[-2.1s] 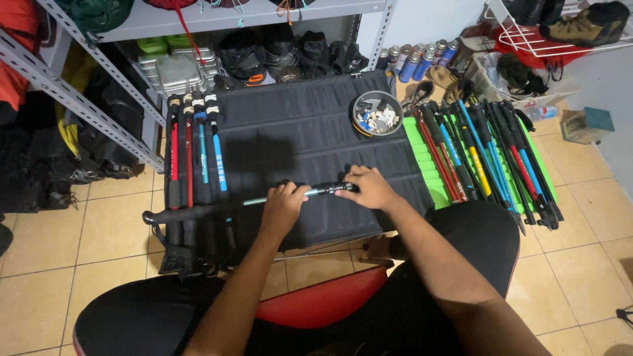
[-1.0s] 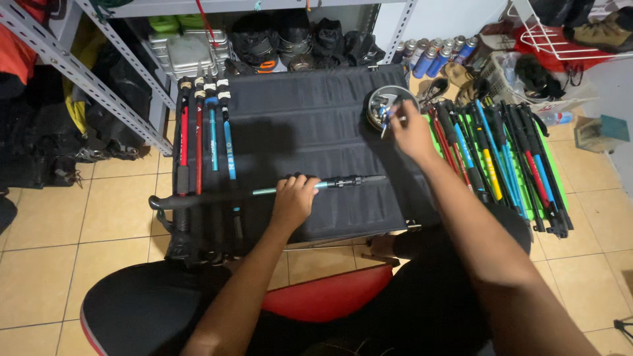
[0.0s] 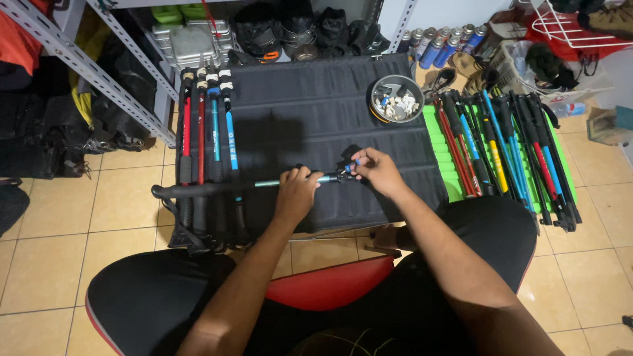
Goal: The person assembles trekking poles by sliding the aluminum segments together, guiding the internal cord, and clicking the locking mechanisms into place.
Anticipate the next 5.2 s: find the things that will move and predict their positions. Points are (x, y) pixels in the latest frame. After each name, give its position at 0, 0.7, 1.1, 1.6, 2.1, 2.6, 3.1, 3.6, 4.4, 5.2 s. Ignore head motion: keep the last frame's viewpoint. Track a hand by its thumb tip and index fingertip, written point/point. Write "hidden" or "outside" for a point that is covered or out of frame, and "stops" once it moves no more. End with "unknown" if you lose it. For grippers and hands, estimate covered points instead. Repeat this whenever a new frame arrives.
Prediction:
blue locking lever with bolt: (351, 167) (347, 167) (346, 170) (343, 170) (345, 173) (346, 173) (340, 162) stops
small thumb nut: hidden hidden hidden hidden hidden hidden hidden hidden (372, 149) (340, 180)
left hand: (317, 186)/(321, 176) (317, 187)/(322, 177) (319, 188)/(330, 174) (321, 185)/(337, 171) (323, 183)/(340, 175) (324, 182)/(343, 174) (321, 175)/(337, 163) stops
right hand: (354, 169)/(352, 159) (344, 171)/(346, 168) (340, 176)/(349, 171) (347, 175)/(346, 175) (348, 179)/(347, 173) (353, 175)/(349, 170) (399, 112)/(398, 108) (389, 114)/(390, 110) (375, 153)/(375, 138) (343, 181)/(346, 179)

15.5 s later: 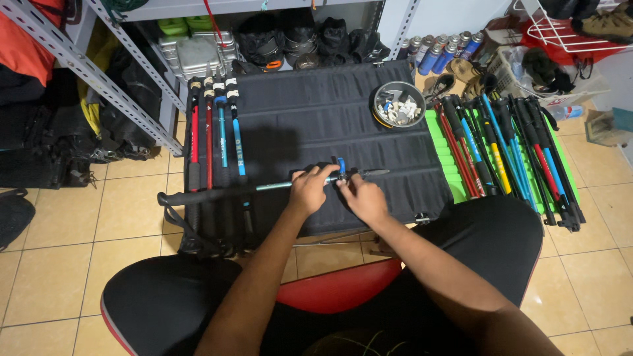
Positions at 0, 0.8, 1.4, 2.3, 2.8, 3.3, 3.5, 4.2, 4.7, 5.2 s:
right hand: (341, 184)/(352, 189) (342, 187)/(350, 189) (342, 188)/(349, 188) (342, 181)/(343, 196) (343, 181)/(340, 194) (344, 189)/(349, 187) (343, 184)/(344, 196) (343, 182)/(342, 196) (342, 186)/(349, 191) (343, 188)/(349, 187)

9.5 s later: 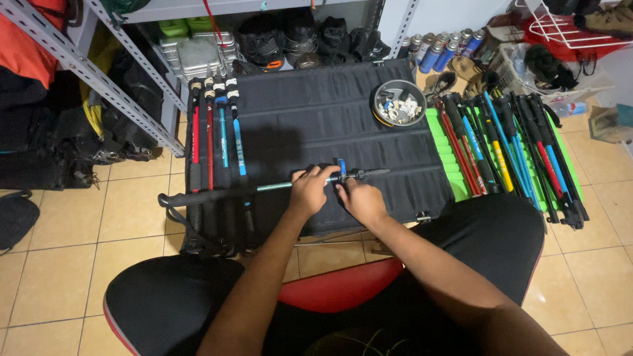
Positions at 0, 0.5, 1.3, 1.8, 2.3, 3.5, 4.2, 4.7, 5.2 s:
blue locking lever with bolt: (342, 167) (343, 166) (343, 167) (341, 167) (343, 167) (347, 178) (345, 181) (342, 166) (341, 166)
left hand: (325, 182)/(340, 168) (324, 183)/(338, 168) (325, 183)/(339, 168) (324, 183)/(339, 168) (325, 183)/(339, 169) (344, 197)/(338, 179) (338, 186)/(345, 166) (330, 180)/(340, 166) (328, 180)/(337, 166)
right hand: (340, 188)/(351, 190) (344, 184)/(348, 190) (345, 192)/(349, 190) (339, 184)/(343, 194) (348, 191)/(350, 189) (345, 177)/(355, 186) (348, 187)/(354, 192) (344, 184)/(337, 185) (342, 181)/(335, 186)

